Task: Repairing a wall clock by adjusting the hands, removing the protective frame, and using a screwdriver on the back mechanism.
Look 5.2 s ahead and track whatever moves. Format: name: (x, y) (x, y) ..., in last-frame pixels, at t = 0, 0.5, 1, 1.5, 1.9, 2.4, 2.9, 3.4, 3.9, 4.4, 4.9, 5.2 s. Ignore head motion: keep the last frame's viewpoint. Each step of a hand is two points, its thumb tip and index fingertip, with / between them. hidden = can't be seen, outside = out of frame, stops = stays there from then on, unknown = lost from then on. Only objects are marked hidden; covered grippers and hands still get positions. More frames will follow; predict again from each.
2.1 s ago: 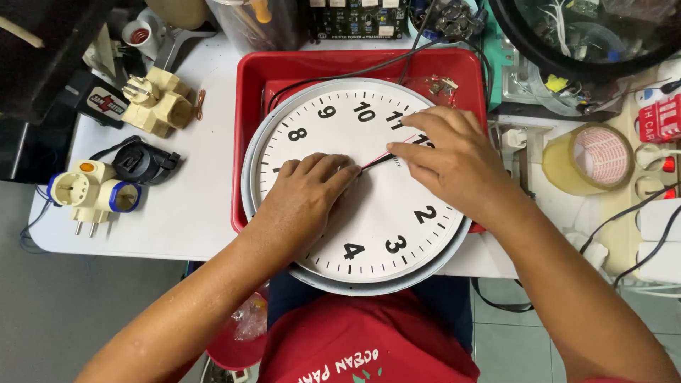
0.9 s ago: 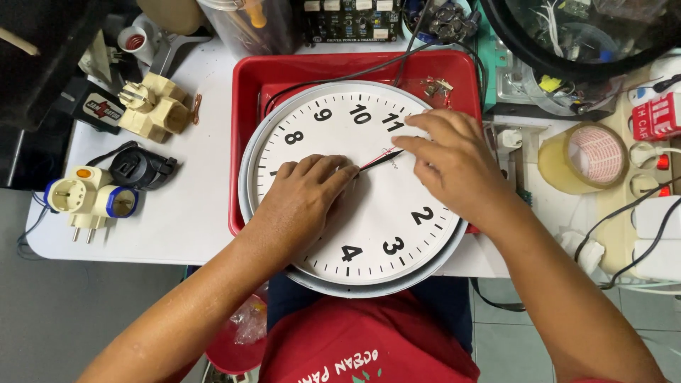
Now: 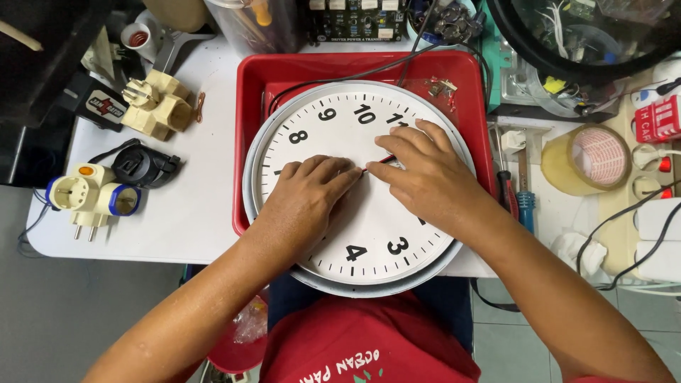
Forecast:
white round wall clock: (360, 185) (360, 185) (360, 185) (360, 185) (360, 185) (360, 185) (360, 184) (358, 169) (331, 159) (347, 176) (354, 185) (359, 185)
left hand: (344, 193)/(357, 177) (343, 191)/(356, 176) (342, 192)/(361, 169) (337, 189)/(345, 157) (256, 187)/(247, 156) (244, 199)/(229, 179) (284, 248)/(249, 216) (225, 202)/(218, 176) (183, 168)/(195, 147) (207, 212)/(199, 176) (254, 238)/(233, 204) (304, 208)/(297, 180)
right hand: (393, 172)/(375, 167) (408, 156)/(383, 144) (448, 151)/(424, 138) (470, 145)/(456, 127) (466, 155)/(460, 139) (473, 171)/(472, 164) (450, 160)/(467, 147) (511, 157)/(488, 133) (522, 160)/(492, 138) (499, 167)/(483, 151) (458, 172)/(461, 153) (438, 158)/(436, 135)

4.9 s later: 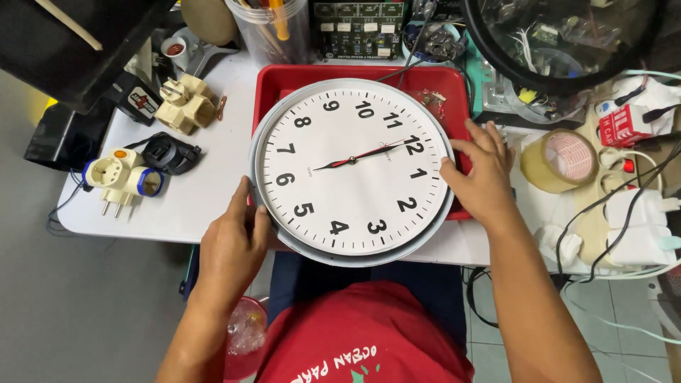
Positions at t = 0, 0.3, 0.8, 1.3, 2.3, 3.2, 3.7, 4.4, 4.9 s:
left hand: (263, 209)/(246, 181) (308, 184)/(303, 158) (346, 182)/(355, 160) (344, 181)/(356, 159) (346, 179)/(354, 157) (345, 179)/(356, 157) (346, 179)/(356, 155) (304, 167)/(294, 133) (289, 223)/(263, 195)
right hand: (444, 162)/(448, 147) (426, 147)/(424, 126) (380, 159)/(369, 154) (380, 159)/(370, 157) (419, 142)/(412, 132) (412, 137)/(404, 137) (415, 140)/(407, 139) (439, 147)/(442, 127) (439, 150)/(440, 134)

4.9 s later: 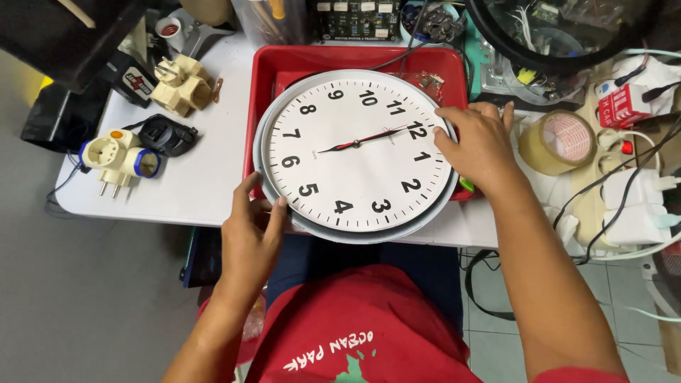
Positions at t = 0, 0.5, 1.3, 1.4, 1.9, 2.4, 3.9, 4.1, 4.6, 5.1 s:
white round wall clock: (355, 154) (354, 145) (352, 146) (350, 146) (348, 176) (351, 195) (371, 215) stops
left hand: (285, 202)/(259, 174) (241, 171)/(235, 150) (242, 170)/(234, 150) (244, 171)/(250, 153) (265, 204)/(276, 200) (279, 254)/(294, 241) (253, 232)/(281, 207) (253, 222)/(286, 214) (253, 221)/(290, 211) (254, 231)/(289, 218)
right hand: (436, 131)/(437, 115) (462, 127)/(447, 110) (452, 135)/(446, 115) (448, 142)/(445, 116) (447, 141)/(439, 112) (405, 97)/(384, 81) (422, 123)/(402, 138) (424, 117)/(400, 132) (424, 116)/(411, 138) (424, 117)/(394, 120)

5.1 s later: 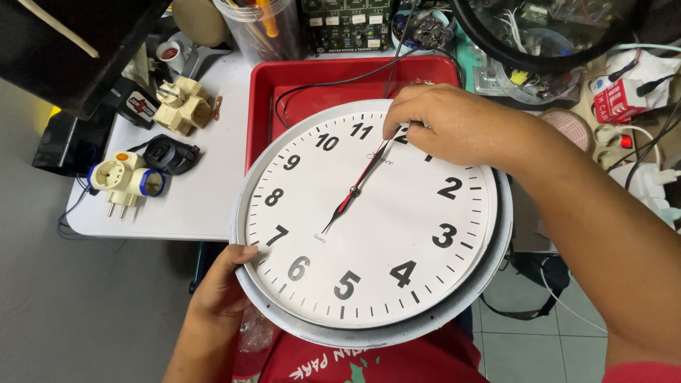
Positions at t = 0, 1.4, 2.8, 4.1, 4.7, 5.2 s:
white round wall clock: (370, 220) (371, 218) (328, 167) (351, 174) stops
black-rimmed clear clock cover: (549, 19) (549, 19) outside outside (421, 25) (336, 78)
left hand: (252, 243)/(286, 228) (272, 259)/(292, 271) (303, 240)/(306, 214) (318, 234)/(334, 223) (259, 173)/(292, 142) (220, 151)/(235, 125)
right hand: (413, 123)/(384, 127) (407, 131)/(378, 140) (520, 50)/(487, 53) (556, 23)/(537, 7) (427, 163)/(403, 134) (433, 190)/(393, 157)

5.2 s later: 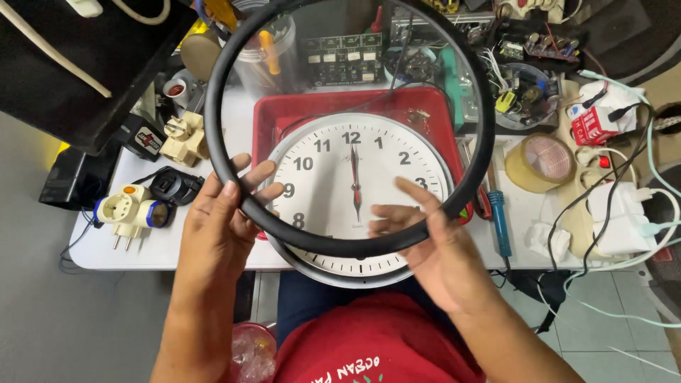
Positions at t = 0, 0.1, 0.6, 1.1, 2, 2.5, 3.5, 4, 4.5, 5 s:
black-rimmed clear clock cover: (350, 121) (348, 132) (355, 181) (356, 184) (354, 163) (366, 86) (379, 161) (375, 152) (376, 150) (377, 160)
left hand: (234, 184)/(246, 159) (228, 186)/(242, 161) (253, 181)/(270, 182) (260, 187)/(266, 170) (254, 180)/(255, 150) (229, 141)/(222, 136) (250, 166)/(249, 185) (244, 164)/(232, 190) (235, 159)/(238, 179) (235, 143)/(247, 148)
right hand: (436, 215)/(395, 184) (491, 195)/(455, 161) (453, 158)/(453, 144) (447, 167)/(448, 153) (455, 161)/(455, 155) (504, 111)/(506, 94) (484, 139)/(472, 130) (479, 142)/(471, 131) (486, 128)/(478, 121) (478, 132)/(475, 123)

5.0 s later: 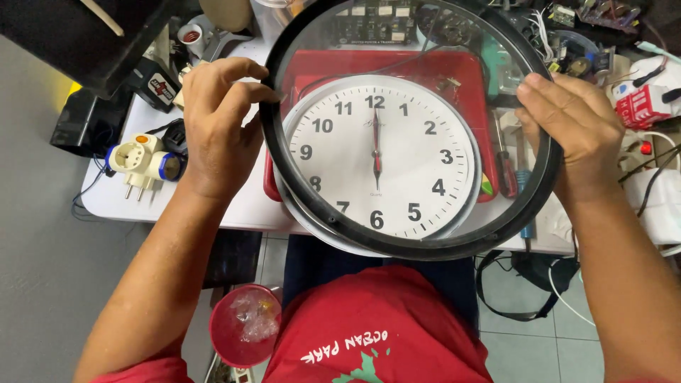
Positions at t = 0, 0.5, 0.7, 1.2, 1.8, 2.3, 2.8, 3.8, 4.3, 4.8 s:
black-rimmed clear clock cover: (412, 119) (412, 121) (413, 123) (413, 136) (426, 145) (423, 137) (403, 133) (413, 28) (381, 125) (374, 155)
left hand: (258, 90)/(272, 96) (280, 105)/(253, 89) (288, 109)/(258, 82) (271, 119)/(273, 132) (312, 133)/(321, 128) (311, 139)/(323, 131) (291, 143)/(298, 134) (261, 30)/(239, 50) (287, 65)/(288, 93) (299, 101)/(291, 108)
right hand: (522, 100)/(519, 89) (519, 109)/(522, 97) (519, 112)/(521, 100) (516, 102)/(519, 87) (505, 98)/(506, 72) (506, 90)/(519, 46) (503, 118)/(520, 74) (545, 73)/(539, 84) (487, 98)/(474, 83) (464, 126)/(463, 112)

